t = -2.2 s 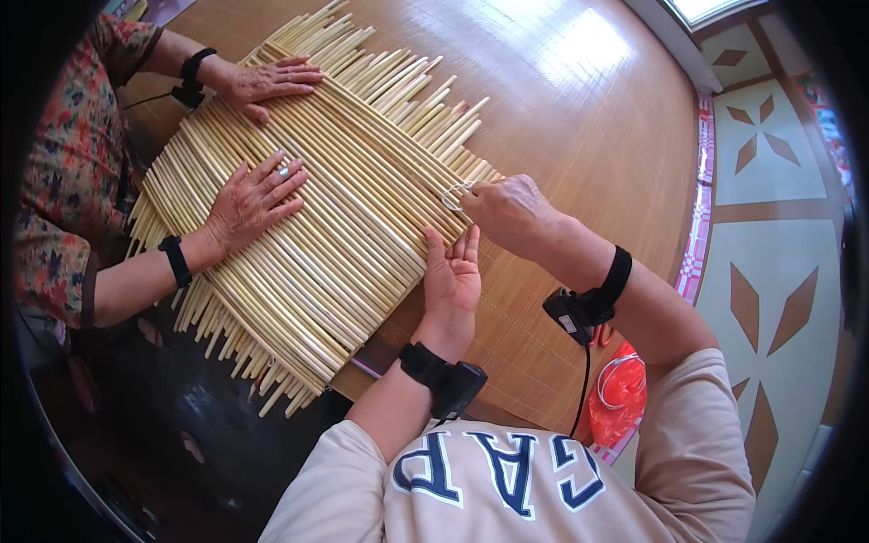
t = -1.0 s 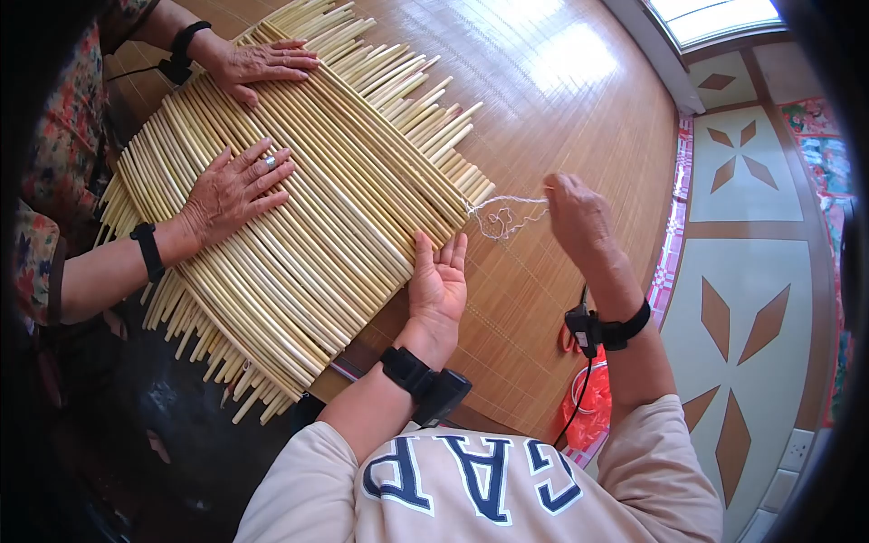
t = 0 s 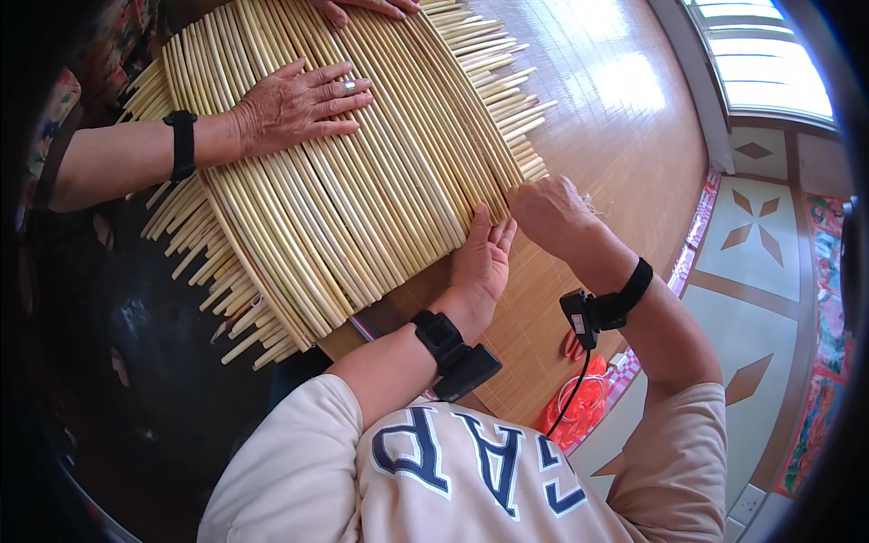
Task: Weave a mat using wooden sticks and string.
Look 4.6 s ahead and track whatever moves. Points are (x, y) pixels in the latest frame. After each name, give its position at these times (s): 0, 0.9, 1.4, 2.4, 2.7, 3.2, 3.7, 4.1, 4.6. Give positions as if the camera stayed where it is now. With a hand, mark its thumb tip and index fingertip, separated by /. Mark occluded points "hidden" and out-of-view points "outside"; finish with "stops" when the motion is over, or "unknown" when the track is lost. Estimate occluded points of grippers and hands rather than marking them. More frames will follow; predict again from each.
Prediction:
white string: (589, 204) (590, 203) (590, 203) (594, 203) (567, 203) (492, 130) (488, 126) (481, 128) (502, 122)
wooden stick mat: (339, 170) (342, 169) (340, 169) (398, 145) (410, 146) (414, 139) (437, 137) (440, 137) (399, 130)
right hand: (528, 212)/(532, 213) (530, 210)/(535, 208) (528, 215)/(534, 215) (536, 210)/(547, 199) (610, 147)/(620, 121) (531, 210)/(518, 202) (533, 196)/(518, 181) (530, 194)/(515, 184) (530, 199)/(541, 189)

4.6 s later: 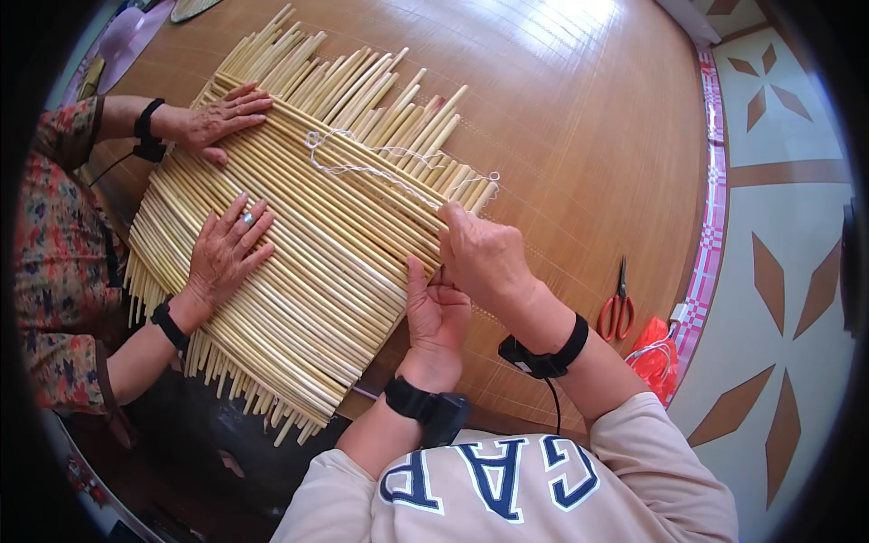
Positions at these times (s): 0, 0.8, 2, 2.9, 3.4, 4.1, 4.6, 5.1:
white string: (377, 170) (355, 176) (361, 173) (387, 178) (382, 177) (381, 176) (381, 177) (386, 210)
wooden stick mat: (301, 231) (266, 297) (270, 295) (329, 223) (342, 219) (335, 217) stops
left hand: (407, 255)/(437, 243) (409, 258)/(418, 244) (410, 257)/(421, 244) (409, 255)/(431, 241) stops
right hand: (446, 230)/(449, 215) (448, 230)/(445, 218) (445, 235)/(447, 226) (464, 224)/(450, 217) (460, 217)/(443, 210) (461, 213)/(443, 206) (461, 215)/(441, 211) (493, 189)/(483, 190)

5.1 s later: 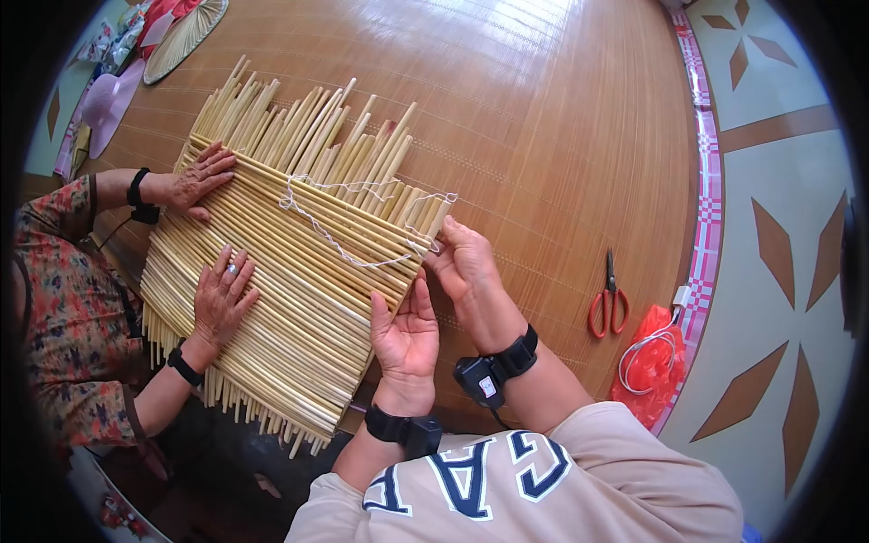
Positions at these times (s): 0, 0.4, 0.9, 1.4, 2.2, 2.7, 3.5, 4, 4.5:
white string: (350, 244) (480, 236) (538, 234) (560, 231) (534, 227) (482, 246) (533, 230) (595, 240) (584, 250)
left hand: (372, 290)/(392, 265) (374, 287)/(391, 267) (407, 295)/(447, 294) (395, 212)/(377, 199) (383, 185)/(377, 181) (367, 269)/(373, 262) (429, 252)/(429, 209) (418, 269)/(410, 213) (421, 265)/(409, 222)
right hand: (448, 208)/(438, 211) (650, 181)/(646, 185) (739, 161)/(736, 160) (444, 201)/(452, 182) (414, 155)/(419, 161) (465, 239)/(466, 237) (477, 241)/(487, 242) (660, 230)/(659, 238) (517, 240)/(519, 216)

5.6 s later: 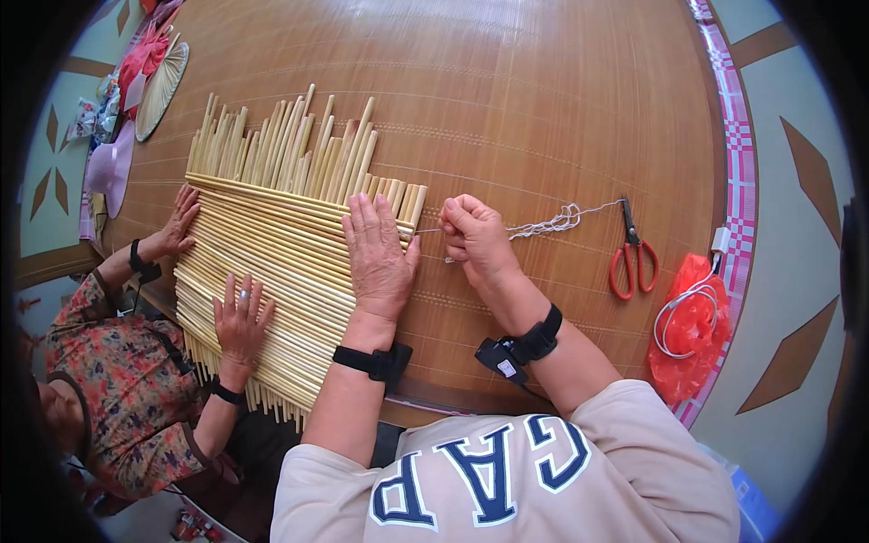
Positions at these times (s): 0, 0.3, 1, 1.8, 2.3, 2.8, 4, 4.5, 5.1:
white string: (543, 225) (545, 222) (557, 222) (491, 223) (496, 221) (491, 232) (475, 253) (506, 242) (519, 231)
right hand: (446, 193)/(447, 211) (451, 190)/(452, 208) (448, 169)/(448, 183) (417, 149)/(430, 151) (421, 149)/(429, 145) (432, 166)/(446, 170) (369, 254)/(380, 252) (425, 259)/(437, 259) (417, 245)/(433, 243)

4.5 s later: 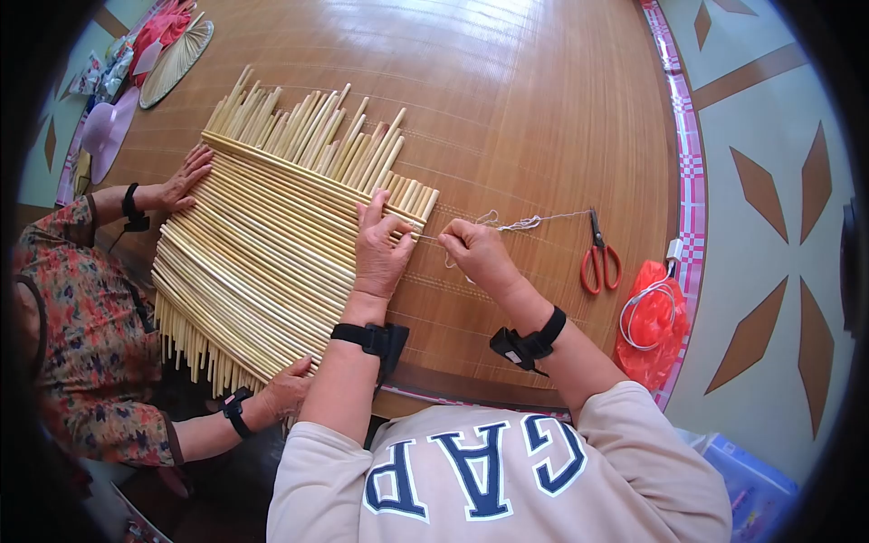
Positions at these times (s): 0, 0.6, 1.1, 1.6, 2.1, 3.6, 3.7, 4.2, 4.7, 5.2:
white string: (508, 224) (514, 223) (519, 221) (538, 213) (463, 209) (532, 214) (531, 218) (525, 229) (516, 229) (481, 241)
left hand: (408, 230)/(406, 226) (409, 232)/(405, 231) (410, 231)/(407, 230) (412, 232)/(411, 229) (413, 233)/(413, 231) (411, 228)/(409, 221) (406, 226)/(406, 219) (405, 227)/(408, 219) (405, 226)/(408, 216) (421, 245)/(414, 206)
right hand: (439, 234)/(447, 237) (427, 228)/(440, 228) (435, 214)/(446, 213) (437, 208)/(445, 202) (420, 182)/(428, 173) (441, 186)/(449, 195) (453, 196)/(455, 208) (469, 223)/(479, 230) (424, 190)/(426, 195) (469, 202)/(472, 206)

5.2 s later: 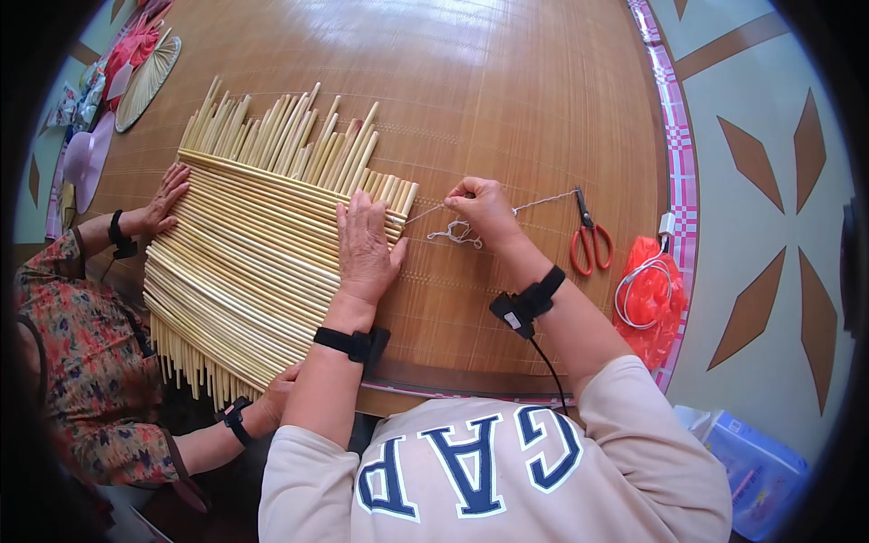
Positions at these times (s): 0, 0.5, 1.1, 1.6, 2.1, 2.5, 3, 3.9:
white string: (462, 231) (454, 225) (460, 214) (508, 211) (493, 239) (494, 242) (493, 243) (504, 264)
left hand: (400, 240)/(388, 201) (400, 237)/(387, 195) (399, 234)/(385, 191) (398, 233)/(384, 191) (397, 229)/(382, 191) (399, 234)/(375, 196) (402, 238)/(385, 216) (389, 226)/(386, 224)
right hand: (446, 192)/(449, 195) (449, 198)/(457, 198) (411, 168)/(423, 163) (419, 172)/(429, 171) (413, 256)/(421, 258) (414, 257)/(417, 259) (405, 231)/(411, 232) (551, 225)/(542, 222)

